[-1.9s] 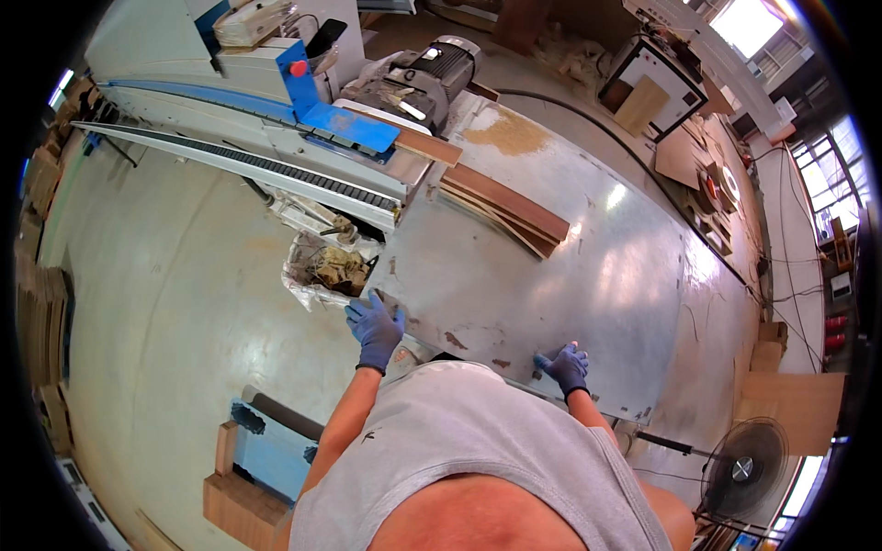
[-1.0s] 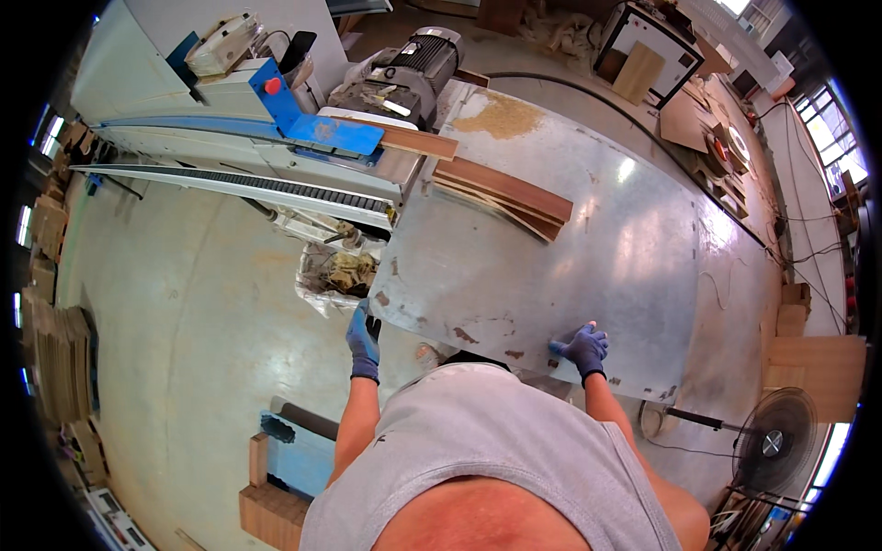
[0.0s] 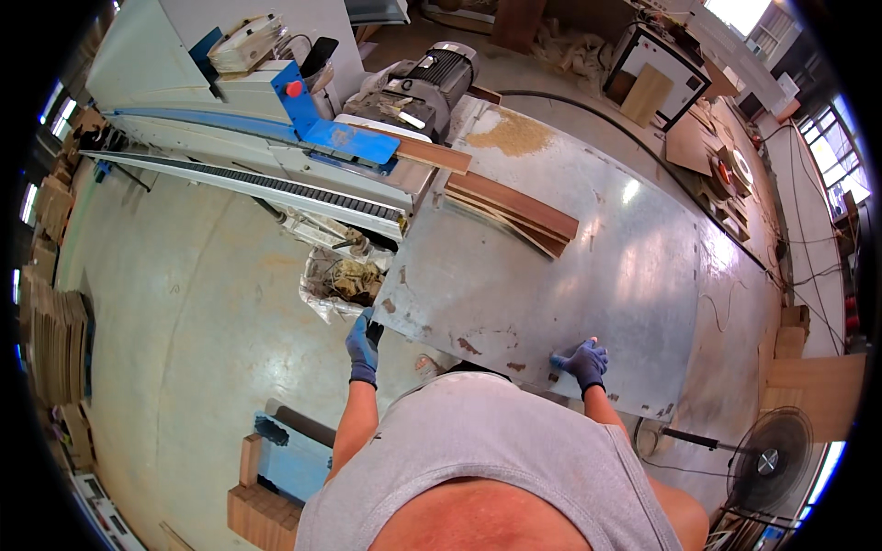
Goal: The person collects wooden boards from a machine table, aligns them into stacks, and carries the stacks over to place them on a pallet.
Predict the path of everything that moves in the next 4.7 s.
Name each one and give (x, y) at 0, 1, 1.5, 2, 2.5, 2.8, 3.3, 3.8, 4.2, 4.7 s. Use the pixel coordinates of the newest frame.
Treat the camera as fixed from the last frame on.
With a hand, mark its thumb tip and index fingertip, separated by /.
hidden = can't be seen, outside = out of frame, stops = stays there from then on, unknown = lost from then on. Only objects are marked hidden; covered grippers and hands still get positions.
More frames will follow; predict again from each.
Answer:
stack of wooden boards: (511, 214) (511, 214) (511, 214) (511, 214) (511, 214) (511, 214) (511, 214) (505, 203) (506, 189) (506, 189)
narrow wooden board: (415, 149) (415, 149) (415, 149) (415, 149) (452, 170) (513, 201) (510, 197) (504, 197) (503, 197) hidden
narrow wooden board: hidden hidden hidden hidden hidden hidden hidden hidden (397, 147) (418, 157)
left hand: (361, 318)/(368, 307) (352, 310)/(360, 305) (382, 290)/(371, 285) (386, 292)/(375, 289) stops
right hand: (555, 360)/(599, 339) (550, 365)/(595, 344) (564, 336)/(590, 323) (477, 181)/(486, 158) (501, 202)/(501, 178) (566, 237)/(566, 212) (549, 225)/(553, 197) (507, 197)/(512, 191) (500, 194)/(503, 178) (460, 186)/(461, 159)

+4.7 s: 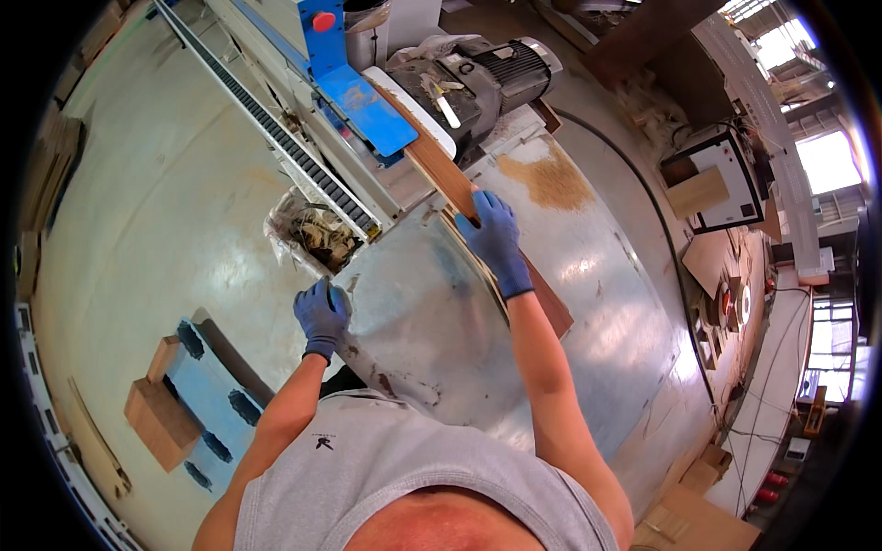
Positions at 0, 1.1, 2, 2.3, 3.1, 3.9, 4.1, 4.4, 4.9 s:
stack of wooden boards: (499, 278) (499, 278) (385, 374) (374, 387) (419, 396) (435, 373) (432, 377) (427, 378) (433, 375)
narrow wooden board: (431, 158) (514, 251) hidden hidden hidden hidden hidden hidden hidden
left hand: (335, 290)/(327, 278) (334, 289)/(326, 276) (313, 320)/(322, 315) (322, 338)/(343, 330) (313, 369)/(325, 353) (358, 290)/(369, 285) (356, 302)/(367, 287) (361, 310)/(376, 291) unknown
right hand: (460, 217)/(477, 187) (525, 266)/(533, 241) (390, 368)/(384, 332) (383, 384)/(377, 346) (408, 410)/(379, 364) (414, 383)/(419, 343) (413, 383)/(420, 344) (416, 391)/(432, 344) (431, 397)/(448, 351)

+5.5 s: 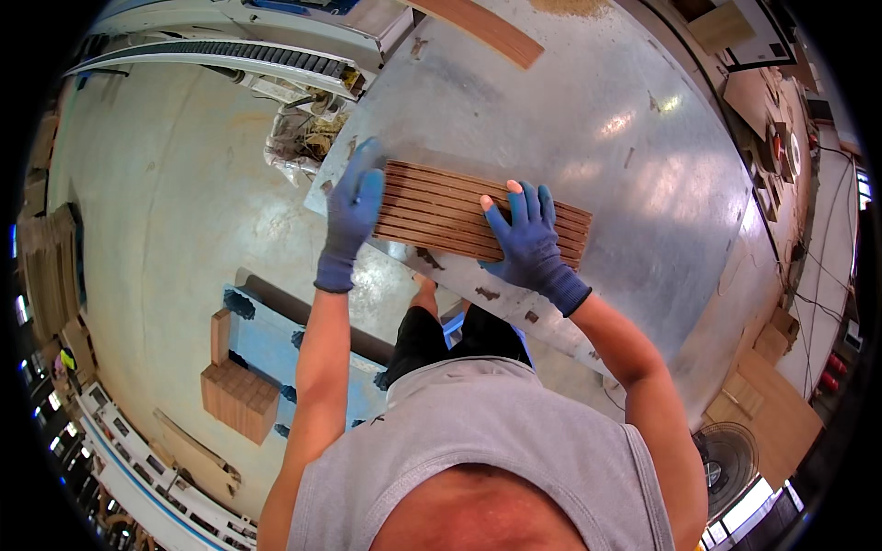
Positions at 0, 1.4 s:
stack of wooden boards: (480, 218) (435, 233)
left hand: (379, 177)/(379, 147) (367, 224)/(349, 202)
right hand: (484, 258)/(487, 201) (460, 268)/(442, 220)

